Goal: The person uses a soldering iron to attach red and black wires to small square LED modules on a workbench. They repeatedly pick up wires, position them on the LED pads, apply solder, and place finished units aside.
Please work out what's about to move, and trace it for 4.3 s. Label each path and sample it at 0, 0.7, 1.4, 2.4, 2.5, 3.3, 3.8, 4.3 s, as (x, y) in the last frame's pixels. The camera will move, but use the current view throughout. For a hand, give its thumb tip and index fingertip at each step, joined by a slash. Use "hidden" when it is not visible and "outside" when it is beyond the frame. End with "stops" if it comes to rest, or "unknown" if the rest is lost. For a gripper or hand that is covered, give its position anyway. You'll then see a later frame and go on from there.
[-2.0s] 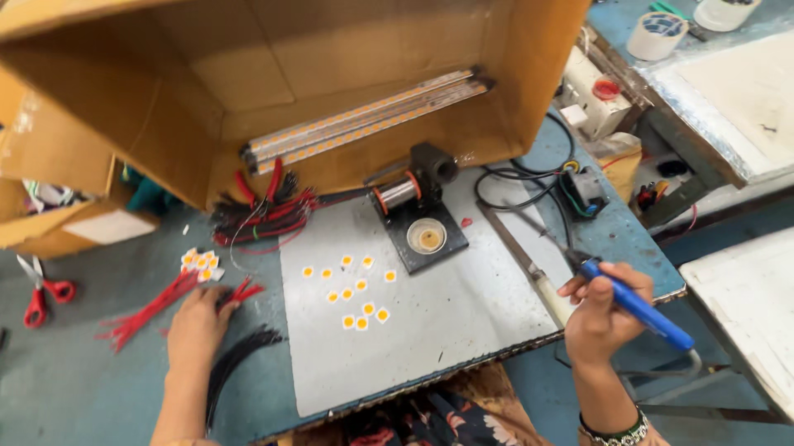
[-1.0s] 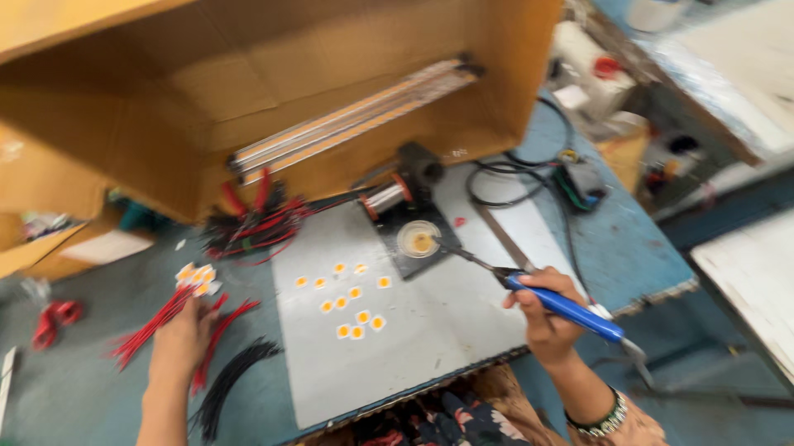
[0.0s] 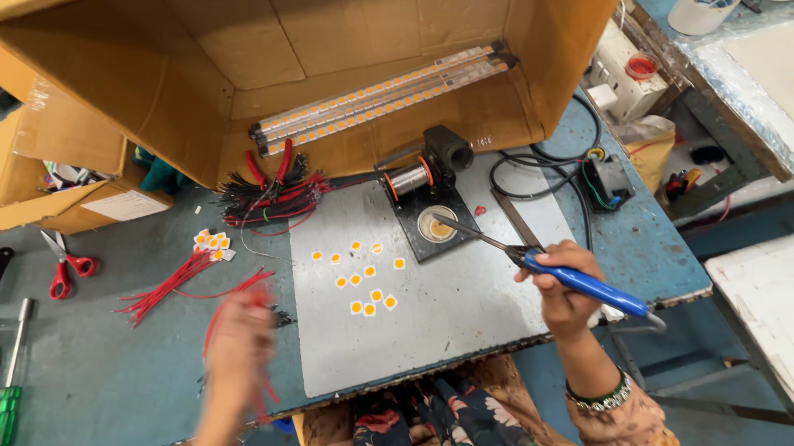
blue soldering iron: (536, 260) (528, 266) (463, 288) (446, 290) (446, 290) (477, 267) (488, 269) (489, 272)
small bunch of red wires: (258, 341) (325, 348) (333, 367) (324, 365) (324, 363) (309, 345) (320, 322) (329, 316)
left hand: (260, 311)/(267, 304) (335, 315)/(330, 314) (330, 336)/(320, 335) (314, 338)/(308, 334) (313, 335)/(307, 333) (326, 327)/(324, 328) (344, 326)/(334, 315) (343, 327)/(339, 308)
right hand: (538, 278)/(544, 258) (519, 281)/(526, 265) (451, 299)/(461, 283) (434, 315)/(443, 295) (433, 314)/(441, 295) (480, 279)/(491, 260) (494, 275)/(502, 258) (494, 280)/(504, 263)

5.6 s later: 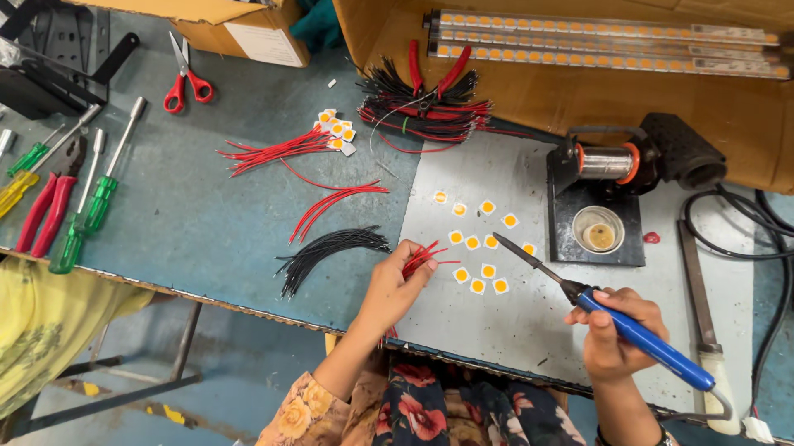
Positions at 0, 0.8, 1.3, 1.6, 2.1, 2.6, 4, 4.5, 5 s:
blue soldering iron: (593, 301) (603, 338) (555, 319) (560, 317) (559, 316) (558, 317) (546, 315) (530, 314) (531, 320)
small bunch of red wires: (409, 268) (439, 262) (446, 259) stops
left hand: (433, 264)/(425, 264) (452, 266)/(448, 256) (453, 263)/(446, 255) stops
right hand: (601, 310)/(605, 295) (624, 357)/(619, 328) (550, 335)/(571, 313) (552, 326)/(569, 311) (554, 326)/(571, 310) (554, 326)/(574, 311) (543, 324)/(567, 307) (522, 322)/(551, 312) (522, 322)/(539, 316)

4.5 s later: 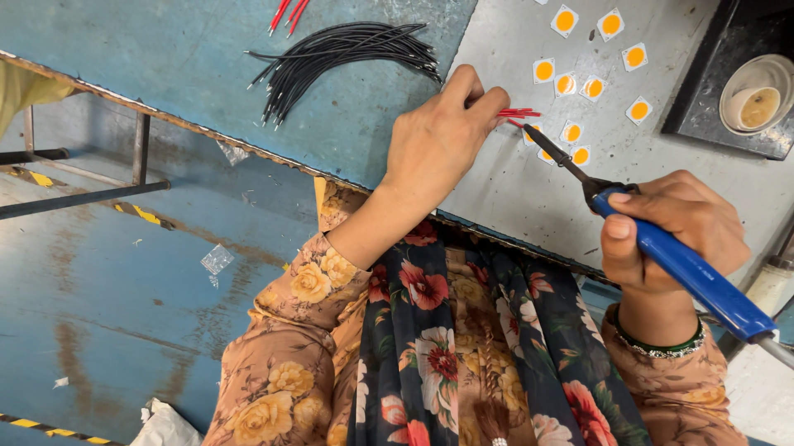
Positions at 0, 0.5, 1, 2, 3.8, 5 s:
blue soldering iron: (613, 202) (615, 210) (617, 207) (675, 217) (722, 217) (723, 244)
small bunch of red wires: (502, 114) (504, 112) (506, 110) (504, 108) hidden (480, 115)
single red wire: (511, 121) (509, 123) (511, 122) (507, 122) hidden outside
right hand: (606, 212)/(636, 202) (608, 212)/(624, 205) (615, 214)/(643, 202) (701, 231)/(720, 218) (757, 232)/(765, 220) (767, 262)/(775, 248)

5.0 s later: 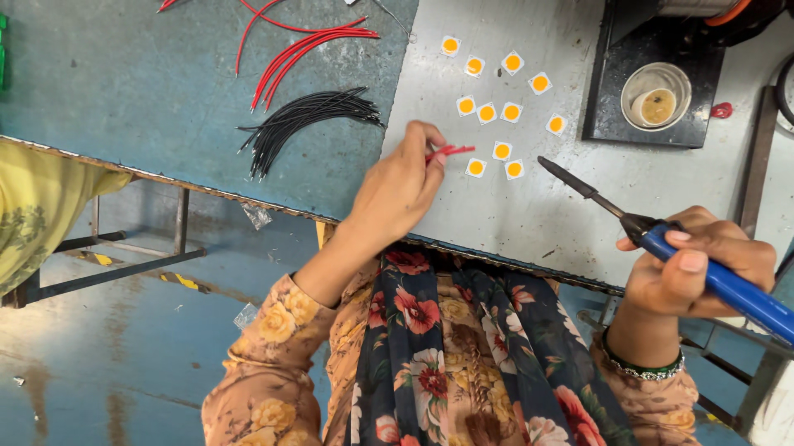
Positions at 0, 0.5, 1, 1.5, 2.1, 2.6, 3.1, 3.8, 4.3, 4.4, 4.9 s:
blue soldering iron: (661, 239) (655, 240) (639, 239) (642, 241) (708, 231) (666, 239) (675, 233) (656, 221) (630, 232) (616, 231) (573, 219)
small bunch of red wires: (432, 157) (471, 162) (424, 159) (421, 161) (420, 143) (400, 126) (382, 135) stops
single red wire: hidden hidden hidden hidden hidden (408, 113) (406, 135) (402, 169) (403, 195) stops
left hand: (443, 159)/(434, 141) (479, 181)/(469, 158) (433, 159)/(428, 146) (443, 166)/(428, 155) (454, 144)/(449, 128) (414, 135)/(410, 110) (447, 106)/(442, 98) (429, 169)/(421, 158) (449, 187)/(445, 176) stops
right hand: (697, 248)/(709, 237) (686, 248)/(701, 235) (675, 247)/(685, 232) (674, 250)/(692, 239) (727, 199)/(704, 198) (706, 246)/(719, 232) (630, 180)/(634, 165) (698, 227)/(703, 206) (658, 236)/(670, 223) (643, 236)/(651, 223) (575, 218)/(590, 214)

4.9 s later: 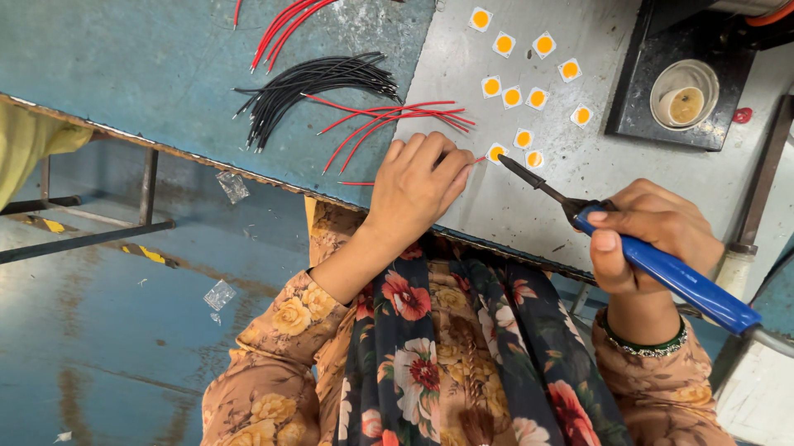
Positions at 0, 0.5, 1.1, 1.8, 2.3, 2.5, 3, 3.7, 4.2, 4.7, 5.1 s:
blue soldering iron: (595, 221) (578, 212) (571, 213) (584, 206) (562, 205) (555, 206) (580, 205) (680, 222) (729, 224) (731, 238) (724, 239)
square LED module: (496, 154) (496, 154) (496, 154) (496, 154) (496, 154) (496, 154) (496, 154) (485, 161) (357, 7) outside outside
single red wire: (416, 178) (410, 178) (404, 184) (395, 191) (392, 190) (387, 194) (376, 197) (384, 199) (159, 78) outside outside
left hand: (467, 170)/(467, 162) (468, 170)/(468, 161) (471, 167)/(463, 164) (469, 165)/(460, 160) (470, 164)/(460, 160) (468, 163)/(459, 160) (466, 165)/(458, 158) (466, 166)/(458, 159) (317, 14)/(310, 8) outside (355, 3)/outside
right hand: (601, 220)/(613, 216) (582, 206)/(595, 207) (568, 208)/(583, 211) (592, 202)/(603, 200) (567, 195)/(582, 201) (553, 194)/(570, 203) (592, 197)/(607, 201) (725, 229)/(730, 221) (768, 250)/(735, 225) (772, 257)/(733, 236) (776, 252)/(750, 242)

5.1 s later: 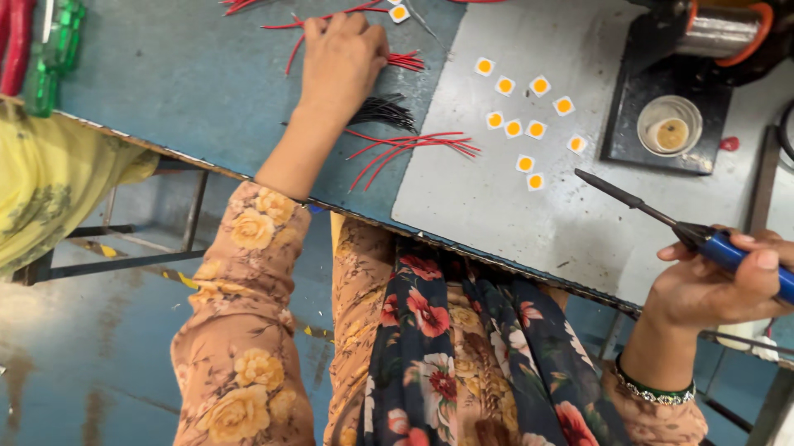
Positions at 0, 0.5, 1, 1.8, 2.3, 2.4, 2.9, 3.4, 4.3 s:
blue soldering iron: (720, 248) (716, 248) (736, 257) (782, 288) (689, 273) (687, 273) (654, 271) (614, 260) (601, 255)
square LED module: (535, 181) (535, 181) (535, 181) (525, 195) (523, 208) stops
single red wire: hidden (383, 37) (429, 93) (498, 177) (458, 202) (459, 195) (453, 197) (451, 193) hidden
left hand: (384, 59)/(380, 49) (374, 44)/(371, 37) (406, 12)/(392, 10) (519, 203)/(529, 187) (489, 210)/(493, 202) (484, 205)/(488, 195) (490, 214)/(501, 202) (493, 209)/(498, 200) unknown
right hand: (766, 256)/(745, 250) (763, 256)/(745, 249) (786, 265)/(761, 260) outside/(762, 288) (737, 278)/(740, 270) (732, 281)/(728, 273) (686, 284)/(686, 271) (631, 269)/(639, 257) (610, 257)/(623, 252)

